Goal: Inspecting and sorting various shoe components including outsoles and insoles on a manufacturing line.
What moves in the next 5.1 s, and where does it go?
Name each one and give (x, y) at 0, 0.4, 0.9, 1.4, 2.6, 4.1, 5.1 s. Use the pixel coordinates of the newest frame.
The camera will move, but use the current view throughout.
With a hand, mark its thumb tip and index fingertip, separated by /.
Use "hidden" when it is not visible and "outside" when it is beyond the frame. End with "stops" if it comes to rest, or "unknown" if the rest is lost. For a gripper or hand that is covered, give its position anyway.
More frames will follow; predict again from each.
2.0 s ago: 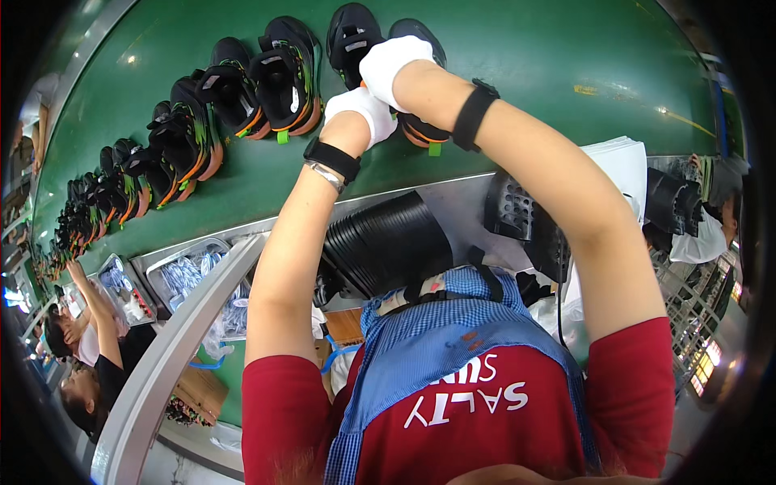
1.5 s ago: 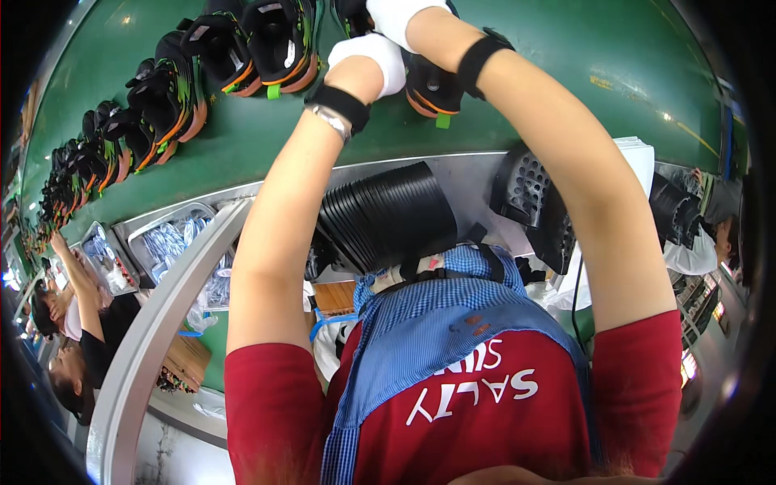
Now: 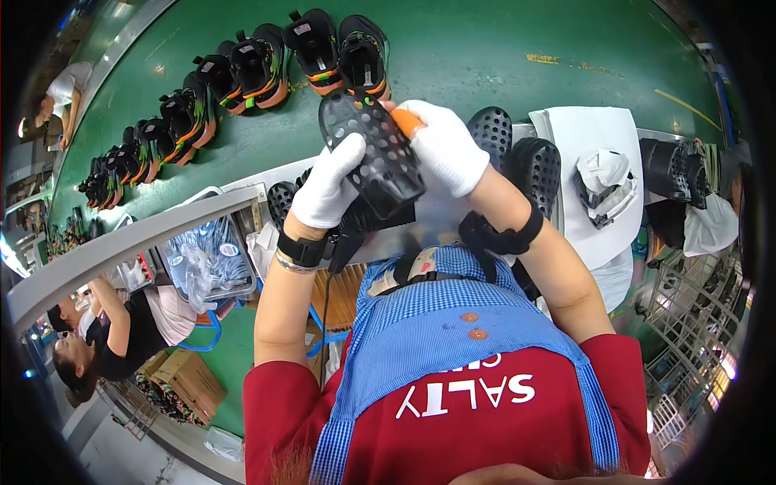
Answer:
black sneaker with orange and green trim: (364, 58) (364, 58) (361, 48) (371, 51) (365, 51) (314, 74) (314, 74)
black perforated shoe insert: (370, 152) (342, 101) (389, 66) (393, 60) hidden hidden hidden
tall stack of black shoe inserts: (373, 218) (373, 218) (373, 218) (373, 218) (373, 218) (387, 191) (411, 195)
short stack of black shoe inserts: (283, 200) (283, 200) (283, 200) (283, 200) (283, 200) (283, 200) (303, 205)
left hand: (355, 136)/(383, 113) (336, 93)/(339, 85) (388, 103)/(376, 94) (394, 98)/(382, 90) (394, 104)/(388, 80) (360, 201)/(338, 193) (332, 210)/(304, 198)
right hand: (391, 117)/(388, 124) (367, 134)/(385, 117) (403, 62)/(423, 77) (395, 51)/(414, 67) (372, 76)/(378, 77) (418, 163)/(403, 163) (468, 172)/(458, 163)

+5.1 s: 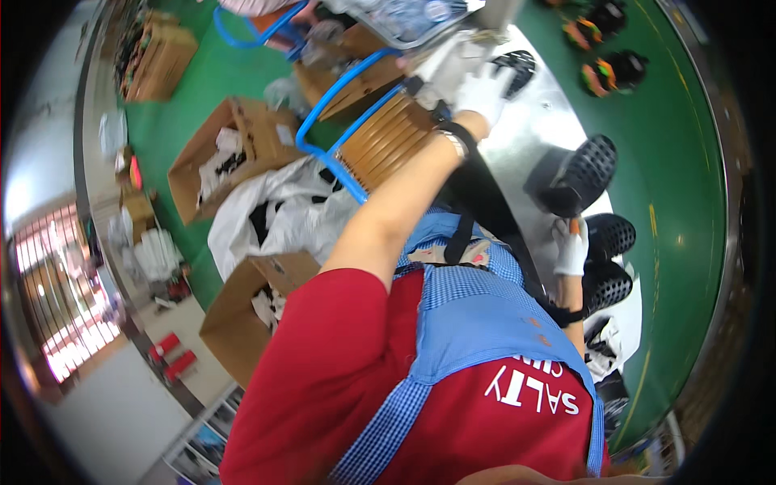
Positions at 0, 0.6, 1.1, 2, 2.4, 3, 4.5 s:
short stack of black shoe inserts: (513, 73) (513, 110) stops
black shoe insert wrapped in white paper: (446, 67) (446, 67) (446, 67) (449, 137) (459, 144) (521, 65) (518, 74)
open cardboard box of wrapped inserts: (255, 313) (255, 313) (255, 313) (255, 313) (255, 313) (255, 313) (291, 352)
left hand: (504, 103)/(505, 72) (363, 198)/(354, 186) (383, 195)/(366, 171) (416, 145)/(424, 129) (423, 174)/(424, 144) (483, 81)/(482, 68) (230, 343)/(227, 334)
right hand: (566, 222)/(568, 211) (507, 196)/(501, 185) (450, 144)/(466, 132) (489, 141)/(464, 137) (467, 150)/(458, 144) (516, 93)/(530, 64) (500, 93)/(526, 82)

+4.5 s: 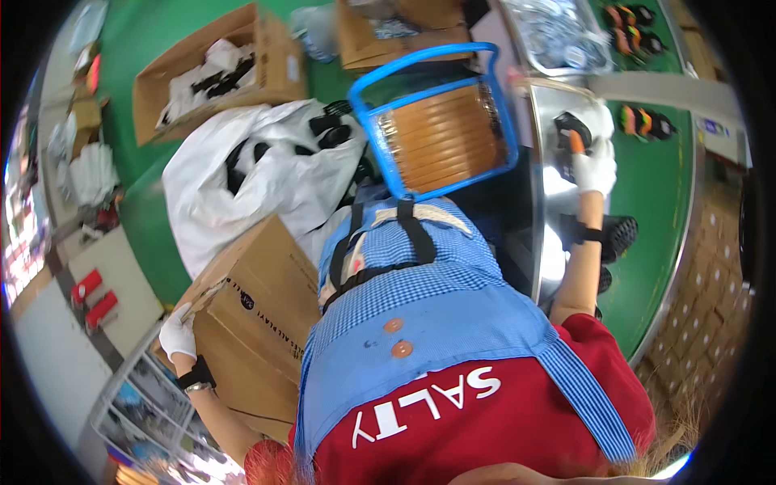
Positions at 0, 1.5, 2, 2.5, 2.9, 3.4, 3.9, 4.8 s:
blue chair with wooden seat: (443, 137) (442, 138) (440, 156) (459, 150) (454, 164) (440, 146) (446, 138) (446, 138)
open cardboard box of wrapped inserts: (249, 325) (315, 228) stops
few nested black perforated shoe inserts: hidden hidden hidden hidden (327, 126) (311, 131) (450, 126) (609, 165)
left hand: (189, 317)/(185, 305) (267, 120)/(265, 103) (362, 128)/(357, 122) (369, 127)/(368, 126) (327, 130)/(344, 127) (298, 146)/(317, 137) (405, 106)/(418, 109) (584, 183)/(593, 151)
right hand: (573, 141)/(593, 142) (406, 97)/(407, 87) (401, 111)/(407, 94) (415, 104)/(421, 95) (402, 106)/(416, 96) (378, 116)/(380, 102) (440, 139)/(454, 125) (597, 192)/(625, 191)

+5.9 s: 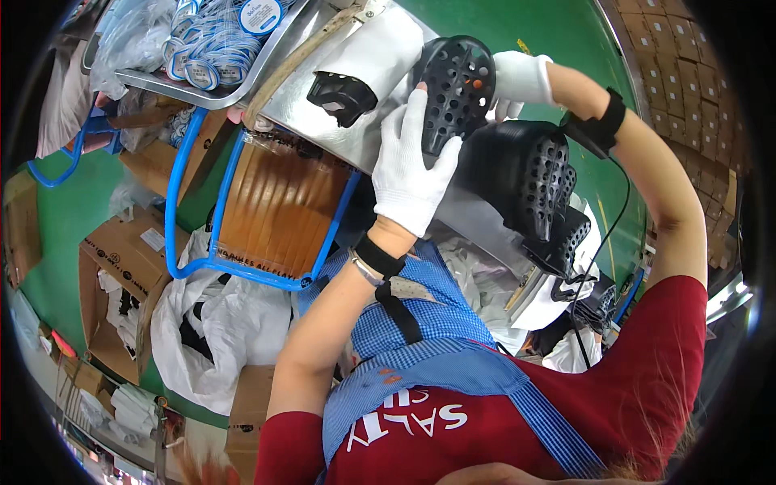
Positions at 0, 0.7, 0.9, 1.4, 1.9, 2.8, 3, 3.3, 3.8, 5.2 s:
blue chair with wooden seat: (279, 204) (279, 204) (279, 204) (279, 204) (279, 204) (270, 227) (278, 224) (287, 217) (279, 218) (259, 201)
few nested black perforated shoe inserts: (453, 87) (482, 88) (476, 86) (459, 100) (453, 96) stops
black perforated shoe insert: hidden hidden hidden hidden hidden (213, 221) (221, 212) (222, 220) (224, 234) (288, 212)
left hand: (456, 144)/(424, 86) (478, 128)/(461, 81) (475, 138)/(453, 89) (457, 152)/(436, 102) (313, 211)/(283, 187) (220, 230)/(215, 224) (228, 218)/(223, 215) (211, 219)/(209, 215) (239, 242)/(227, 232) (247, 244)/(268, 171)
right hand: (487, 92)/(490, 101) (522, 69)/(506, 52) (474, 42)/(438, 30) (495, 69)/(478, 71) (589, 220)/(555, 163) (233, 230)/(220, 199) (244, 225)/(230, 194) (250, 226)/(242, 193) (244, 228)/(234, 192) (323, 194)/(313, 147)

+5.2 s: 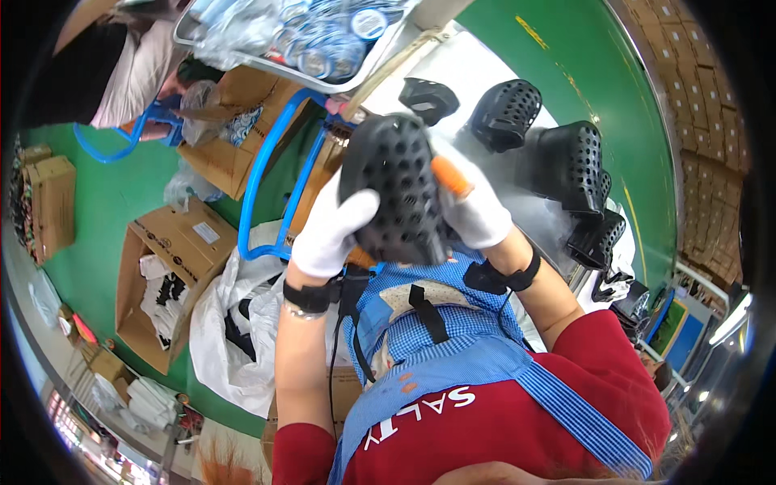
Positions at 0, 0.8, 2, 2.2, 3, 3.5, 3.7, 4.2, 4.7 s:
blue chair with wooden seat: (318, 188) (318, 188) (355, 230) (363, 218) (364, 199) (372, 197) (373, 196) (371, 210) (368, 214)
white woven sack: (236, 327) (236, 327) (257, 318) (266, 318) (246, 298) (255, 295) (253, 295) (230, 371) (230, 371)
black perforated shoe insert: (398, 182) (533, 117) hidden hidden hidden hidden hidden hidden hidden
nested bunch of black shoe inserts: hidden hidden (277, 243) (277, 243) (277, 243) (277, 243) (277, 243) (290, 240) (260, 255)
left hand: (369, 199)/(376, 150) (521, 158)/(520, 103) (290, 257)/(285, 255) (316, 255)/(319, 257) (304, 246)/(282, 245) (310, 248)/(307, 248) (307, 250)/(306, 249) (302, 253)/(303, 250) (269, 268)/(263, 265)
right hand: (420, 174)/(410, 137) (537, 153)/(557, 114) (294, 184)/(304, 163) (306, 178)/(313, 157) (303, 183)/(319, 157) (303, 174)/(319, 153) (299, 175)/(320, 153) (291, 186)/(311, 160) (296, 186)/(306, 169)

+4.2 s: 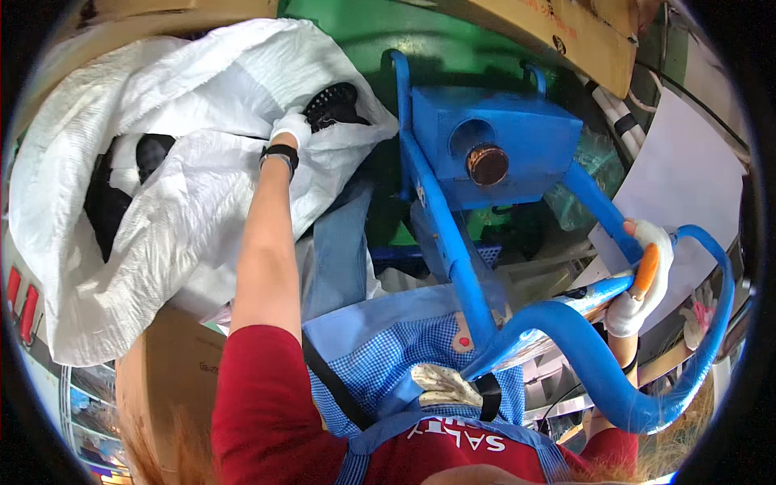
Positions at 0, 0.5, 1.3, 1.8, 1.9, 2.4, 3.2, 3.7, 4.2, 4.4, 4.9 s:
tall stack of black shoe inserts: (612, 409) (612, 409) (612, 409) (612, 409) (612, 409) (612, 409) (612, 409) (612, 409) (609, 427) (609, 410) (612, 425)
blue chair with wooden seat: (558, 321) (540, 306) (585, 308) stops
nested bunch of black shoe inserts: (330, 105) (285, 92) hidden hidden hidden outside (575, 447) (550, 436) (576, 465) stops
loose bunch of black shoe inserts: hidden hidden outside outside outside outside (598, 470) (604, 457) (594, 465) (594, 456) (601, 443)
left hand: (303, 121)/(305, 116) (256, 107)/(251, 90) outside outside outside outside (622, 475)/(619, 446) (625, 460)/(622, 436) (615, 465)/(612, 445) (606, 458)/(609, 442) (590, 457)/(604, 444)
right hand: (645, 279)/(634, 231) (620, 247)/(618, 217) (585, 406)/(612, 364) unknown

